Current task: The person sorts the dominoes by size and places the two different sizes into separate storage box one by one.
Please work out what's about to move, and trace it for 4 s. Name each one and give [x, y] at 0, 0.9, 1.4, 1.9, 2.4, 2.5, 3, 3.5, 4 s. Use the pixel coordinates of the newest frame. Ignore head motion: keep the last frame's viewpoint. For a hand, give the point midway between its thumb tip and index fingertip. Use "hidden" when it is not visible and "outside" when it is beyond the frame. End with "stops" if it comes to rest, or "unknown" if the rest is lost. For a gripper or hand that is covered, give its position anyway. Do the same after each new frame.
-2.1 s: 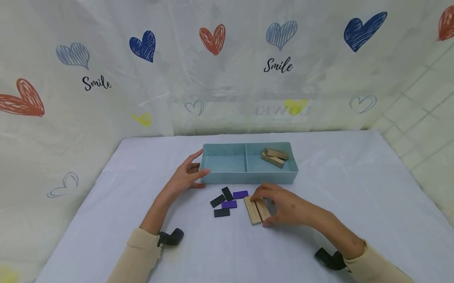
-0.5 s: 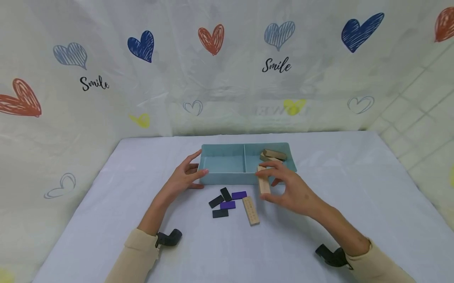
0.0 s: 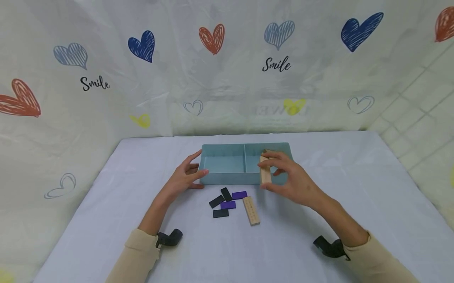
large wooden domino block: [265, 171] [274, 156] [277, 153] [281, 151] [280, 163] [278, 170] stops
right hand: [266, 177] [274, 161] [278, 157] [282, 154] [285, 152] [285, 152] [282, 154] [275, 160] [271, 167]

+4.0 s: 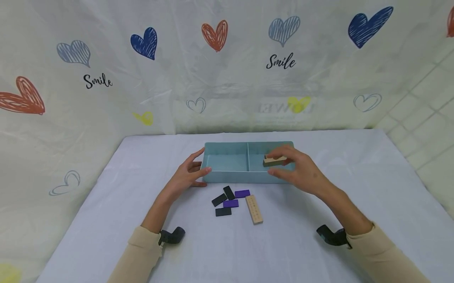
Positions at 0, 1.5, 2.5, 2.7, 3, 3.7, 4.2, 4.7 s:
right hand: [274, 166] [262, 190] [259, 205] [258, 208] [258, 210] stops

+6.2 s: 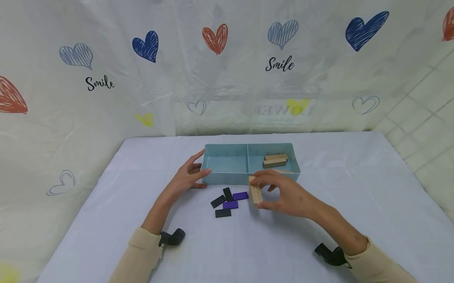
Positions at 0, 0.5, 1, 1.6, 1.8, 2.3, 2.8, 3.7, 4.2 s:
large wooden domino block: [255, 190] [257, 181] [263, 165] [270, 157] [273, 154] [278, 153] [283, 150] [280, 161] [280, 161]
right hand: [259, 197] [260, 186] [267, 171] [275, 162] [278, 159] [282, 157] [287, 156] [288, 156] [289, 162]

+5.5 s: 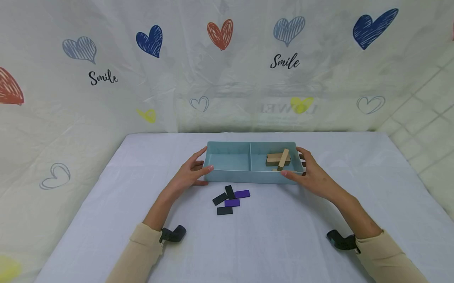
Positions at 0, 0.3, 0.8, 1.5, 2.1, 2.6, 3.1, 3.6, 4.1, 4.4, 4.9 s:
left hand: [216, 157] [212, 160] [214, 180] [226, 200] [227, 203] [229, 206] [230, 208] [232, 209] [231, 208] [229, 205] [230, 201]

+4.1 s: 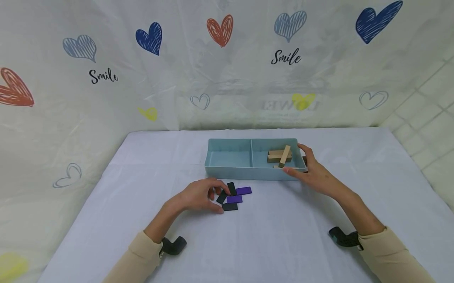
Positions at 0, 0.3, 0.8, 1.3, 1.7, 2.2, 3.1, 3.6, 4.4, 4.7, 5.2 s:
small black domino: [222, 197] [221, 196] [221, 195] [221, 195] [221, 190] [221, 176] [219, 155] [219, 150] [219, 151] [220, 161] [220, 161]
left hand: [232, 205] [230, 202] [231, 198] [230, 199] [230, 194] [230, 181] [228, 157] [228, 151] [228, 150] [226, 150] [225, 157]

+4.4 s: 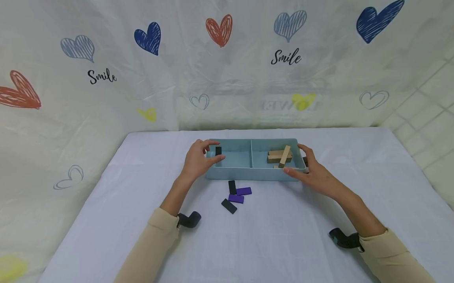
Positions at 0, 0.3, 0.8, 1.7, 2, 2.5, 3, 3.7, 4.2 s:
small black domino: [219, 152] [219, 162] stops
left hand: [227, 151] [226, 151] [224, 158] [232, 176] [234, 181] [235, 194] [234, 205] stops

